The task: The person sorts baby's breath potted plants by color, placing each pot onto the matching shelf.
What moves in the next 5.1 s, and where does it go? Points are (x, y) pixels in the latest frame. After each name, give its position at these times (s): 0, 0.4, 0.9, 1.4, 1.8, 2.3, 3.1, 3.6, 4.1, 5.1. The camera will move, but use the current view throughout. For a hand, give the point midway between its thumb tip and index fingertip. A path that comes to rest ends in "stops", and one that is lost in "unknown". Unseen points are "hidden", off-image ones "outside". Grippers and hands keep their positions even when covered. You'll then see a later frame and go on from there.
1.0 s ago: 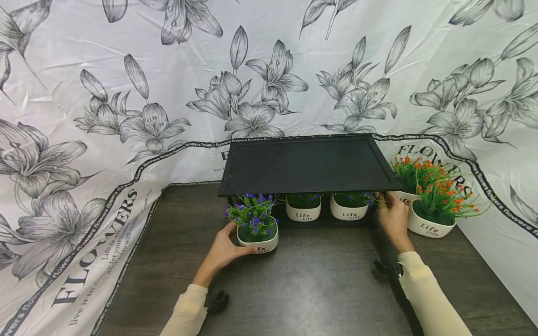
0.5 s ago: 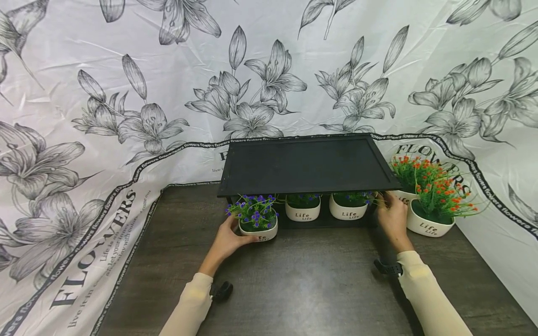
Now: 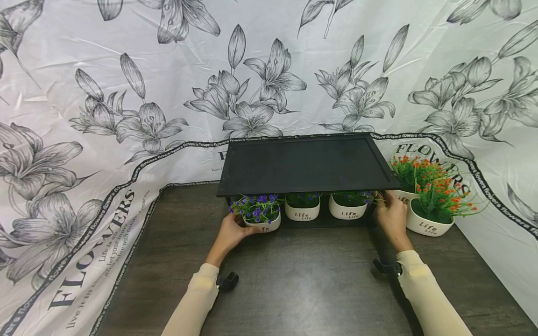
left hand: (253, 216) (254, 211) (256, 207) (256, 205) (255, 204) (241, 209) (229, 202) stops
right hand: (378, 192) (378, 192) (378, 192) (378, 192) (378, 191) (378, 192) (377, 192) (378, 192) (385, 195) (453, 221)

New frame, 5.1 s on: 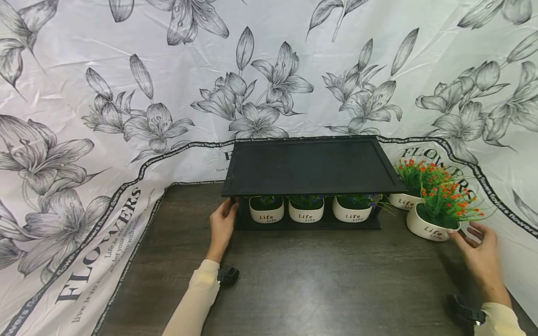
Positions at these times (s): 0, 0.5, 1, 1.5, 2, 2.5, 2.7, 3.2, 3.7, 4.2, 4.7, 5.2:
white pot with orange flowers: (437, 214) (435, 214) (434, 219) (436, 219) (444, 210) (452, 195) (456, 185) (448, 164) (416, 152) (377, 141) (344, 137) (313, 137)
right hand: (459, 226) (436, 217) (434, 217) (435, 217) (443, 208) (449, 194) (456, 183) (443, 166) (411, 159) (369, 153) (339, 146) (313, 144)

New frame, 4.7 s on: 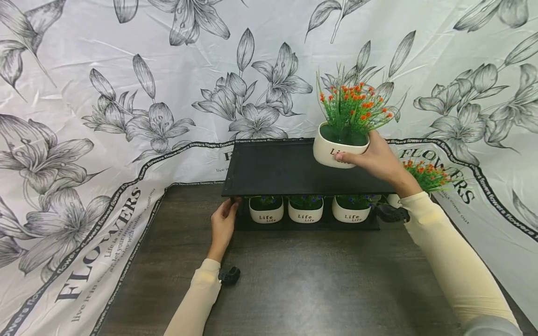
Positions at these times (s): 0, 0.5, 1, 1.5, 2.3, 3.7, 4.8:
white pot with orange flowers: (343, 136) (312, 137) (283, 142) (266, 150) (264, 155) stops
right hand: (338, 146) (312, 143) (288, 142) (272, 147) (269, 154) (391, 173) (424, 198)

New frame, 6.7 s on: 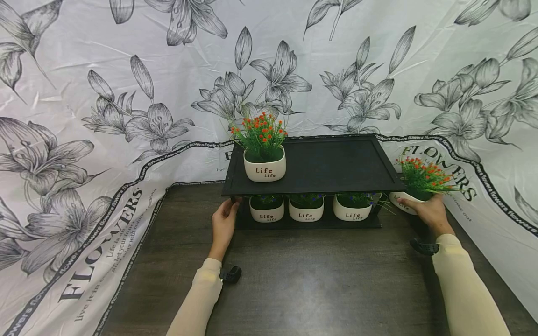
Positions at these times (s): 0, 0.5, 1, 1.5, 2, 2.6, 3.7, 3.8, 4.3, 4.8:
white pot with orange flowers: (416, 191) (419, 187) (425, 176) (430, 170) (428, 162) (430, 151) (403, 142) (400, 141) (381, 140) (360, 143)
right hand: (418, 188) (422, 185) (429, 174) (433, 166) (429, 158) (431, 144) (398, 138) (395, 138) (375, 142) (358, 142)

